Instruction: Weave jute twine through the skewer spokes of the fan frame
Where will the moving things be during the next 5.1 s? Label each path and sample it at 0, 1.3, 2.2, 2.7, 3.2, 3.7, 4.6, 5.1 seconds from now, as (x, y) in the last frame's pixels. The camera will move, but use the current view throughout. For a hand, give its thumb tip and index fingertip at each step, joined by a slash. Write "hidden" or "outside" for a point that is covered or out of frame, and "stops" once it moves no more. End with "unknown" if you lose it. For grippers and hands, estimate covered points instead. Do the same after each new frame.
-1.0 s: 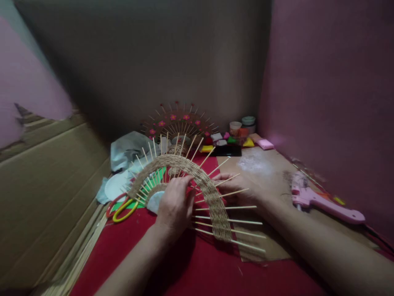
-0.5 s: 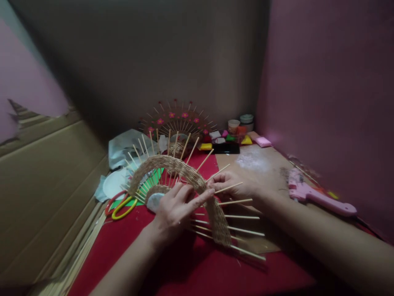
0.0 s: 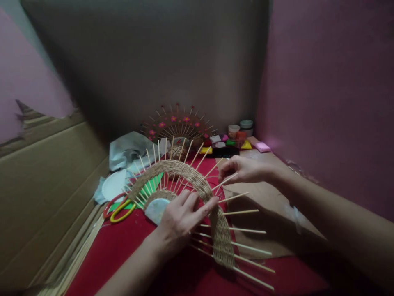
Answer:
woven skewer fan frame with pale blue center: (183, 187) (184, 185) (194, 146) (195, 164) (194, 195) stops
strand of jute twine: (218, 186) (217, 182) (159, 160) (125, 147) hidden hidden (169, 153) (170, 157)
left hand: (202, 210)/(217, 196) (201, 203)/(217, 186) (212, 149)/(219, 130) (64, 133)/(78, 128) (191, 165)/(200, 156) (186, 166)/(187, 170) (154, 150)/(153, 158) (154, 161)/(153, 168)
right hand: (223, 186)/(224, 186) (210, 189)/(207, 183) (207, 185)/(203, 162) (236, 166)/(226, 158) (229, 181)/(218, 172) stops

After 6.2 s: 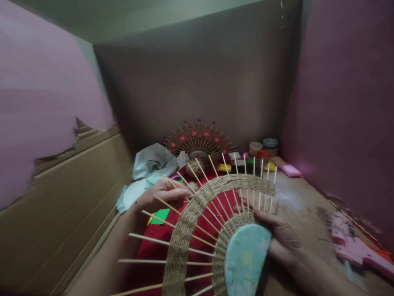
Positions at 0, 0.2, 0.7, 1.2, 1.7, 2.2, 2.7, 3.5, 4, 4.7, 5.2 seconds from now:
woven skewer fan frame with pale blue center: (212, 222) (215, 211) (215, 209) (214, 212) (217, 211) (217, 210) (218, 205) (221, 203) (221, 201) (222, 198) (223, 197)
strand of jute twine: (192, 196) (192, 190) (189, 188) (185, 191) (179, 175) (177, 182) (188, 193) (178, 179) (178, 177) (191, 193) (192, 186)
left hand: (189, 192)/(193, 200) (191, 184)/(195, 192) (186, 187)/(192, 188) (180, 192)/(187, 192) (167, 174)/(170, 183) (169, 188)/(166, 194) (185, 202)/(192, 203) (165, 174)/(168, 185) (162, 188)/(167, 185) (193, 210)/(195, 213) (186, 192)/(195, 185)
right hand: (251, 210)/(245, 200) (257, 203)/(252, 198) (256, 219)/(252, 209) (256, 219)/(252, 211) (255, 219)/(253, 212) (254, 216)/(255, 210) (256, 208)/(255, 203) (259, 206)/(258, 202) (258, 207)/(257, 201) (259, 203)/(259, 200) (261, 203)/(261, 196)

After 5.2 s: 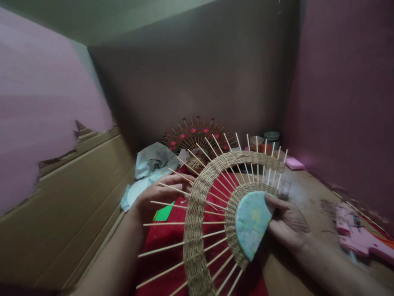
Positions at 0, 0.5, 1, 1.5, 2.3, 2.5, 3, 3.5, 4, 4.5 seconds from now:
woven skewer fan frame with pale blue center: (223, 192) (221, 191) (216, 191) (223, 182) (232, 177) (233, 176) (235, 174) (237, 173) (233, 173) (233, 173)
strand of jute twine: (191, 183) (192, 186) (190, 184) (188, 181) (176, 174) (176, 174) (175, 173) (173, 172) (180, 181) (188, 192)
left hand: (184, 188)/(194, 181) (196, 188)/(200, 189) (191, 180)/(196, 183) (186, 183)/(188, 187) (163, 174)/(170, 181) (167, 178)/(168, 182) (164, 178)/(169, 176) (165, 175)/(166, 172) (189, 200)/(192, 200) (185, 198)/(187, 200)
right hand: (261, 196)/(261, 189) (261, 197)/(262, 192) (265, 208)/(256, 201) (252, 207)/(248, 201) (255, 205)/(254, 198) (255, 203)/(253, 196) (254, 205)/(251, 199) (255, 203)/(254, 195) (258, 203)/(257, 193) (259, 199)/(259, 192)

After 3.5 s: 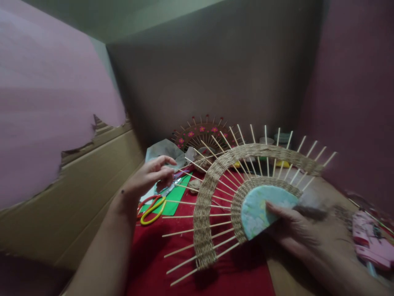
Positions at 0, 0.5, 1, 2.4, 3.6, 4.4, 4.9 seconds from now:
woven skewer fan frame with pale blue center: (246, 173) (243, 173) (243, 173) (257, 167) (247, 170) (244, 169) (246, 174)
strand of jute twine: (183, 168) (190, 177) (198, 188) (189, 169) hidden hidden (198, 206)
left hand: (175, 170)/(176, 167) (198, 196)/(201, 196) (194, 194)/(196, 196) (180, 177)/(177, 179) unknown
right hand: (265, 204)/(264, 196) (268, 204)/(267, 194) (269, 201)/(269, 194) (271, 196)/(275, 193) (268, 197)/(270, 191) (268, 196)/(267, 191) (265, 205)/(260, 193)

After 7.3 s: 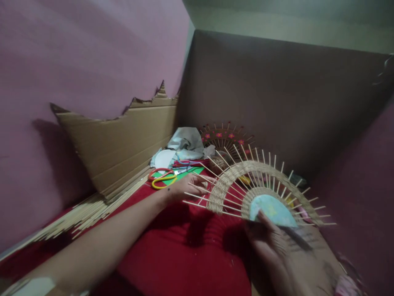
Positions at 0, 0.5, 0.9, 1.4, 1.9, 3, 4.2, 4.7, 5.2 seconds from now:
woven skewer fan frame with pale blue center: (263, 182) (254, 192) (267, 188) (273, 184) (267, 182) (280, 181) (276, 182) (252, 191) (255, 197)
strand of jute twine: (209, 183) (210, 187) (212, 187) (205, 191) (205, 189) (205, 197) (207, 195) (207, 192) (205, 194)
left hand: (209, 196)/(217, 185) (211, 201)/(220, 188) (208, 201)/(207, 204) (196, 193)/(195, 196) (195, 186)/(202, 184) (196, 200)/(195, 205) (203, 193)/(202, 196) (208, 206)/(216, 204) unknown
right hand: (266, 229)/(268, 210) (249, 214)/(249, 212) (246, 215)/(247, 213) (242, 210)/(241, 203) (236, 202)/(241, 201) (243, 200)/(245, 198) (243, 207)/(249, 207) (234, 213)/(237, 211) (218, 216)/(217, 215)

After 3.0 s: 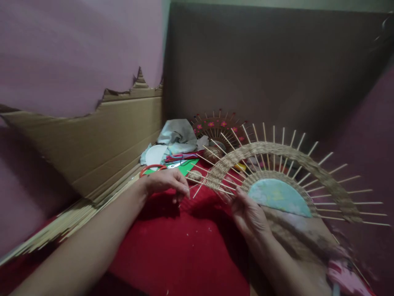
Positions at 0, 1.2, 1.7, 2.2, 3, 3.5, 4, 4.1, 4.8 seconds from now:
woven skewer fan frame with pale blue center: (272, 164) (269, 167) (245, 178) (248, 183) (250, 183) stops
strand of jute twine: (198, 189) (199, 187) (200, 183) (198, 186) (194, 191) (196, 195) (205, 183) (206, 184) (200, 186)
left hand: (188, 194)/(188, 199) (195, 185)/(195, 189) (202, 198)/(210, 194) unknown
right hand: (236, 188)/(238, 186) (237, 195)/(242, 195) (228, 202)/(231, 200) (211, 207)/(211, 206) (211, 211)/(209, 212) (213, 211)/(211, 212) (213, 212)/(210, 209) stops

